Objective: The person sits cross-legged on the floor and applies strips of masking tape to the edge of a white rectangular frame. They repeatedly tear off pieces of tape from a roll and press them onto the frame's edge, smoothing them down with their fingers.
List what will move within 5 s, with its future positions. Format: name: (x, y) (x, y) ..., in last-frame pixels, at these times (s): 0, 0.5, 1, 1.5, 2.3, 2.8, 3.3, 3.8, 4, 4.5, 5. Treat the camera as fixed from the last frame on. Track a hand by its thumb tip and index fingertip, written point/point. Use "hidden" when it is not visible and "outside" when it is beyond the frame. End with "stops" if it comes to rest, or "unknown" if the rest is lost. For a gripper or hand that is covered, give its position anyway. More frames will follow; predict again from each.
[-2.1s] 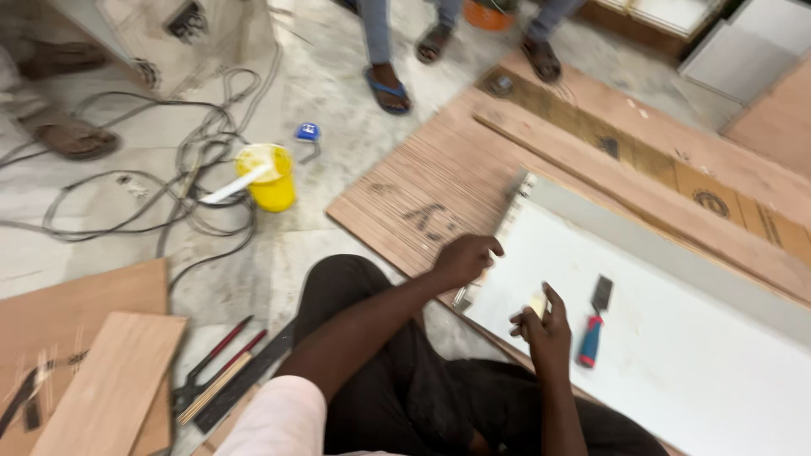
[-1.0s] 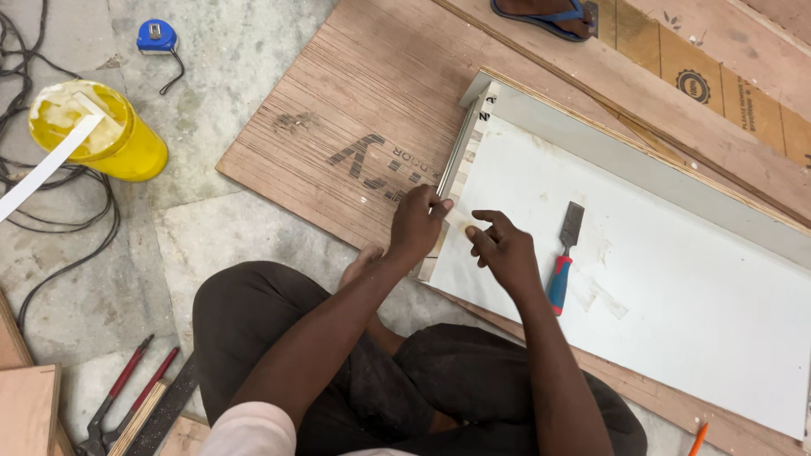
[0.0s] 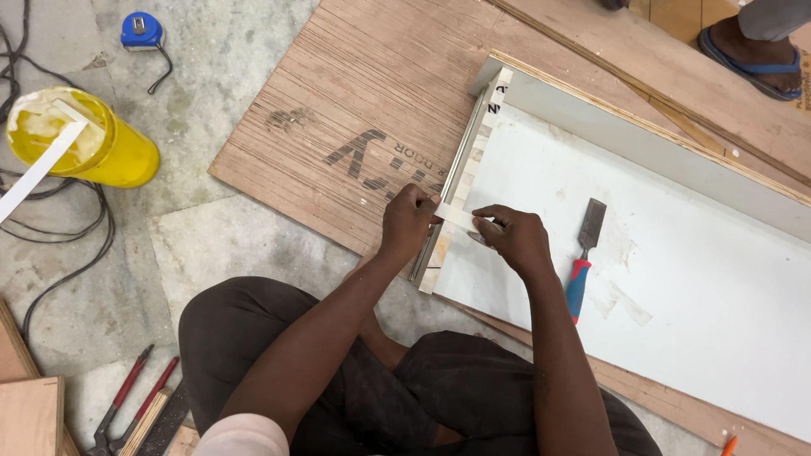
masking tape roll: (480, 234) (483, 238) (478, 247) (479, 249) (476, 250) (459, 255) (472, 227) (453, 230) (447, 233) (451, 235) (449, 263)
left hand: (437, 197)/(429, 207) (436, 197)/(429, 207) (430, 200)/(423, 210) (436, 205)/(430, 209) (456, 220)/(436, 202) (445, 222)/(435, 208) (434, 212)/(429, 203) (432, 221)/(432, 212) (442, 214)/(424, 211) (445, 213)/(425, 209) (421, 269)/(411, 248)
right hand: (476, 222)/(477, 217) (473, 221)/(477, 219) (456, 219)/(461, 227) (454, 216)/(461, 229) (456, 219)/(457, 228) (448, 224)/(445, 229) (489, 203)/(484, 207) (443, 240)/(463, 220) (437, 245)/(458, 224) (441, 246)/(460, 224) (443, 264)/(459, 242)

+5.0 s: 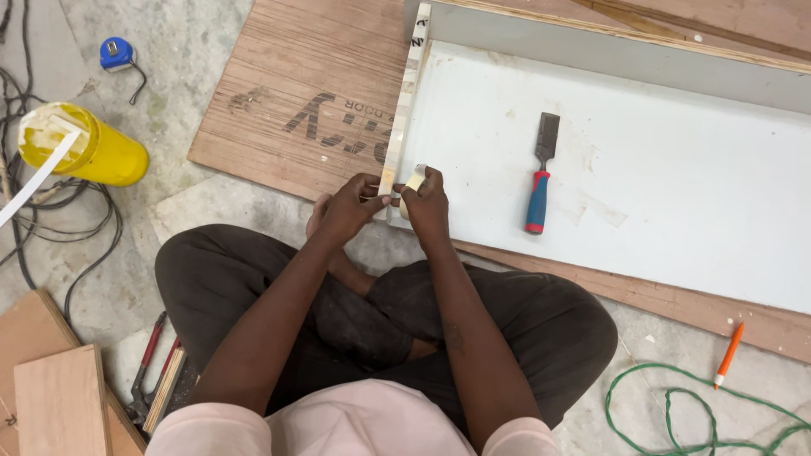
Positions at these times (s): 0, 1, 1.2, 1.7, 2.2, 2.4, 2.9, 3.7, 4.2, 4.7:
masking tape roll: (412, 190) (412, 202) (405, 196) (365, 167) (375, 171) (373, 171) hidden hidden hidden hidden
left hand: (387, 200)/(379, 185) (363, 187)/(362, 202) (394, 215)/(381, 194) (358, 191)/(360, 170) (366, 191)/(375, 169) (381, 180)/(380, 159) (374, 166)/(370, 158) (386, 162)/(375, 162) (398, 166)/(383, 162) (385, 159)/(378, 162)
right hand: (404, 190)/(421, 170) (405, 192)/(420, 169) (400, 183)/(414, 161) (429, 166)/(428, 174) (403, 172)/(406, 176) (404, 170)/(405, 178) (408, 169)/(408, 177) (407, 172)/(403, 181) (399, 172)/(395, 178) (400, 172)/(408, 178)

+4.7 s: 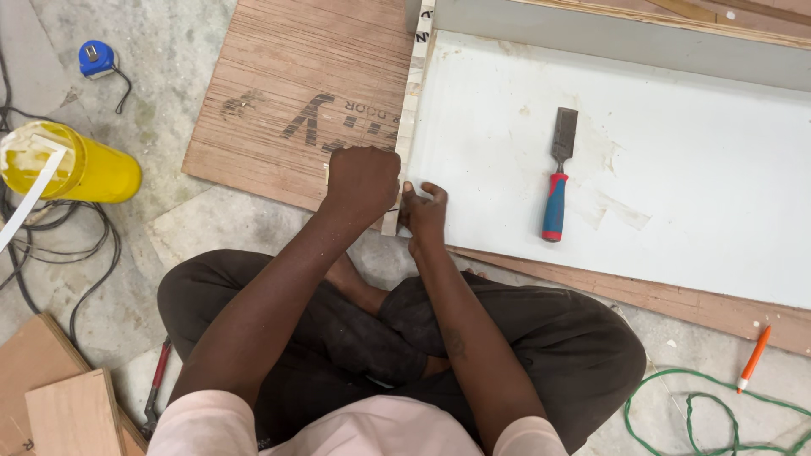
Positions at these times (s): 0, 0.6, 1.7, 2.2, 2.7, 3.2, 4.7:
masking tape roll: hidden hidden (363, 196) (368, 199) (373, 198) (375, 197) (379, 161)
left hand: (390, 177)/(382, 180) (383, 173)/(377, 174) (388, 185)/(381, 181) (399, 189)/(391, 185) (395, 185)/(395, 181) (394, 191)/(395, 183) (392, 172)/(364, 141)
right hand: (406, 183)/(414, 189) (408, 180)/(408, 203) (418, 180)/(410, 192) (413, 177)/(413, 194) (390, 179)/(417, 180) (394, 182)/(420, 178) (420, 218)/(433, 182)

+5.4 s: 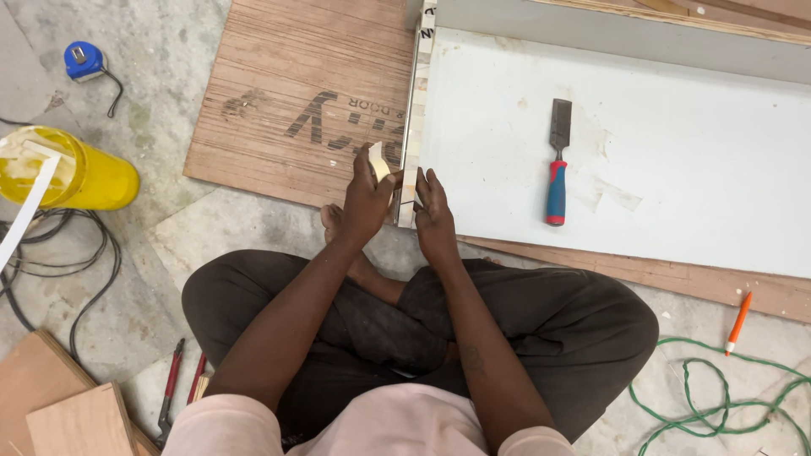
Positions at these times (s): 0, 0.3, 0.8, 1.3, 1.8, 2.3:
masking tape roll: (379, 162) (371, 162) (396, 201) (397, 190) hidden hidden
left hand: (387, 173)/(363, 142) (373, 185)/(356, 138) (399, 225)/(416, 163) (412, 210)/(422, 176) (389, 200)/(380, 196) (388, 194)/(379, 193)
right hand: (424, 210)/(434, 169) (432, 202)/(435, 179) (418, 190)/(420, 189) (427, 189)/(427, 196) stops

